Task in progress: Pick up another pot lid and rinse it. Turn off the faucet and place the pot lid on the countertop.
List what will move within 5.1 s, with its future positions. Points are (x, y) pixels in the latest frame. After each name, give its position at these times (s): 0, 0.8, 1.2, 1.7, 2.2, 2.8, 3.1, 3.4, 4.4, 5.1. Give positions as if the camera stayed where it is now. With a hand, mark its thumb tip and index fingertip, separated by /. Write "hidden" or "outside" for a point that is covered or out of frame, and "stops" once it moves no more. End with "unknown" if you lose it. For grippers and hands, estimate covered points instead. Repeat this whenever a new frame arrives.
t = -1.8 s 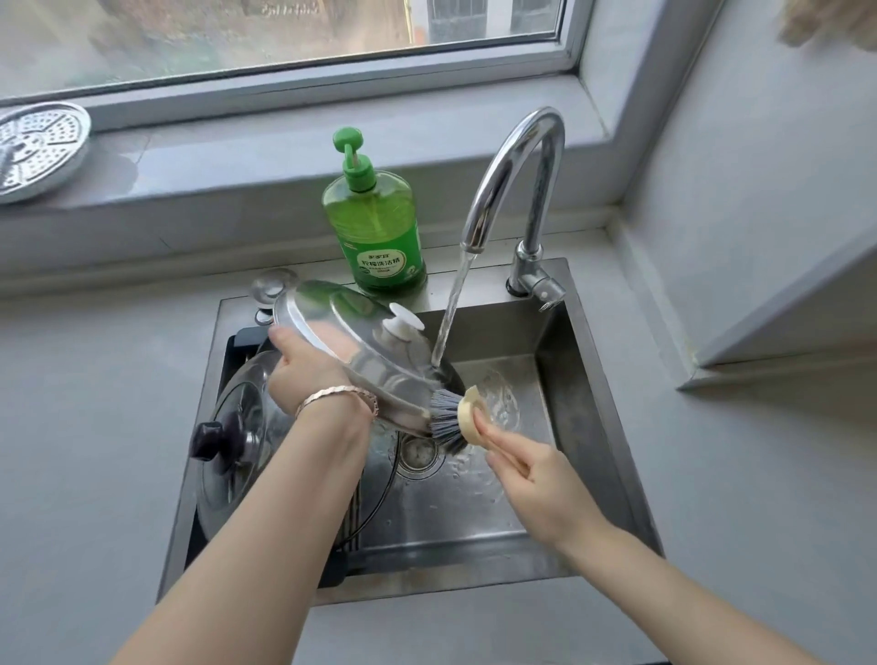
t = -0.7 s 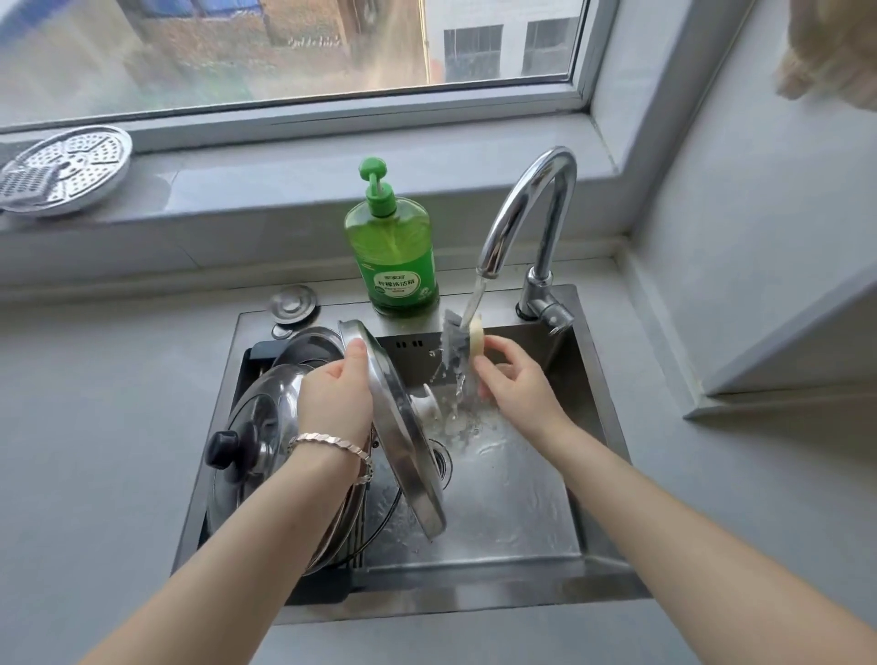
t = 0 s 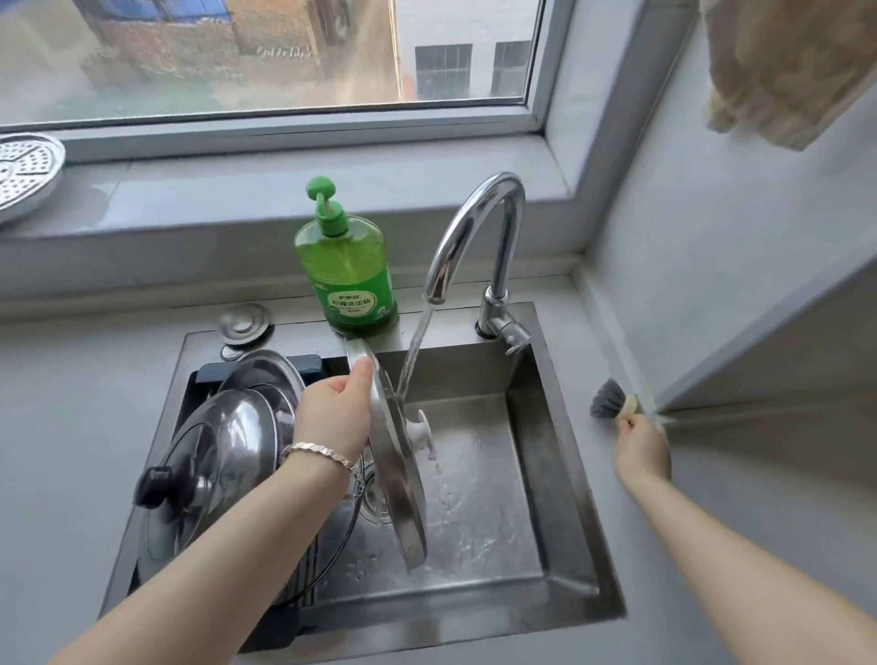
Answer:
steel lid with white knob: (392, 452) (388, 451) (406, 457) (420, 480) (402, 471) (322, 439) (130, 443) outside outside outside
long-handled dish brush: (628, 411) (623, 451) stops
domed steel lid with black knob: (206, 480) (206, 480) (206, 480) (206, 480) (214, 496) (28, 517) outside outside outside outside
left hand: (366, 353)/(348, 402) (361, 350)/(340, 394) (368, 370)/(348, 427) (241, 446)/(248, 452) (181, 468)/(172, 463) (33, 468)/outside outside outside outside outside
right hand: (625, 425)/(623, 433) (483, 345)/(490, 319) (421, 423)/(422, 433) (435, 455)/(446, 487) (368, 421)/(379, 421) (186, 423)/(228, 370) outside outside outside outside

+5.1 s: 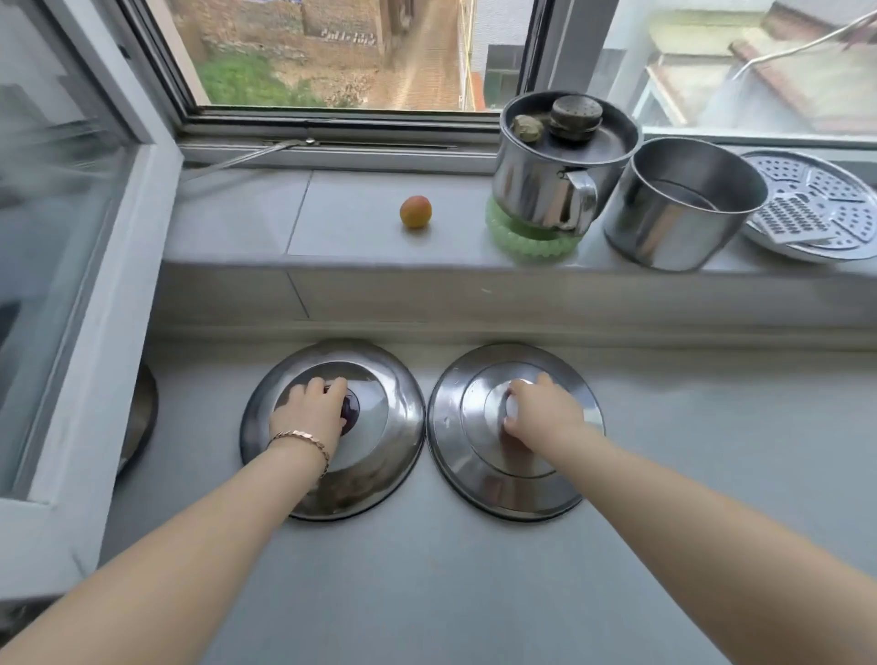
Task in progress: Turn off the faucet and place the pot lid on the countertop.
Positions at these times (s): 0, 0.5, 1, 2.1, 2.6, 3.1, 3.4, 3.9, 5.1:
steel lid with white knob: (514, 429) (504, 415) stops
left hand: (337, 415)/(336, 384) (656, 471)/(635, 466) outside outside outside outside outside outside outside/(293, 663)
right hand: (506, 413)/(510, 388) (753, 538)/(734, 517) outside outside outside outside outside outside outside/(585, 655)

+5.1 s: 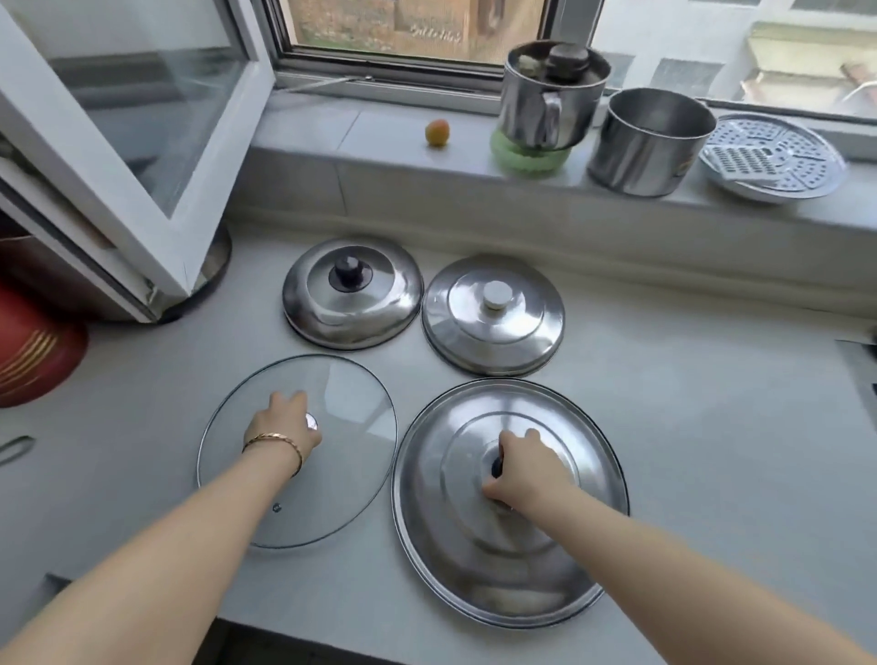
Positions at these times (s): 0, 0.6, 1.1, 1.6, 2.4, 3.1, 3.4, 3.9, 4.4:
large steel lid with black knob: (510, 500) (504, 468) stops
glass lid with black knob: outside outside outside outside outside outside (838, 495) (713, 499) (715, 488)
glass lid with small metal fitting: outside outside outside outside outside outside outside (807, 376) (691, 338)
left hand: (303, 422)/(297, 415) (463, 404)/(455, 399) outside/(871, 486) outside outside outside (830, 463)/(824, 458) (712, 485)/(686, 462) (643, 360)/(636, 347)
right hand: (487, 473)/(502, 453) (559, 458)/(563, 449) outside outside outside outside outside outside (759, 351)/(759, 350)

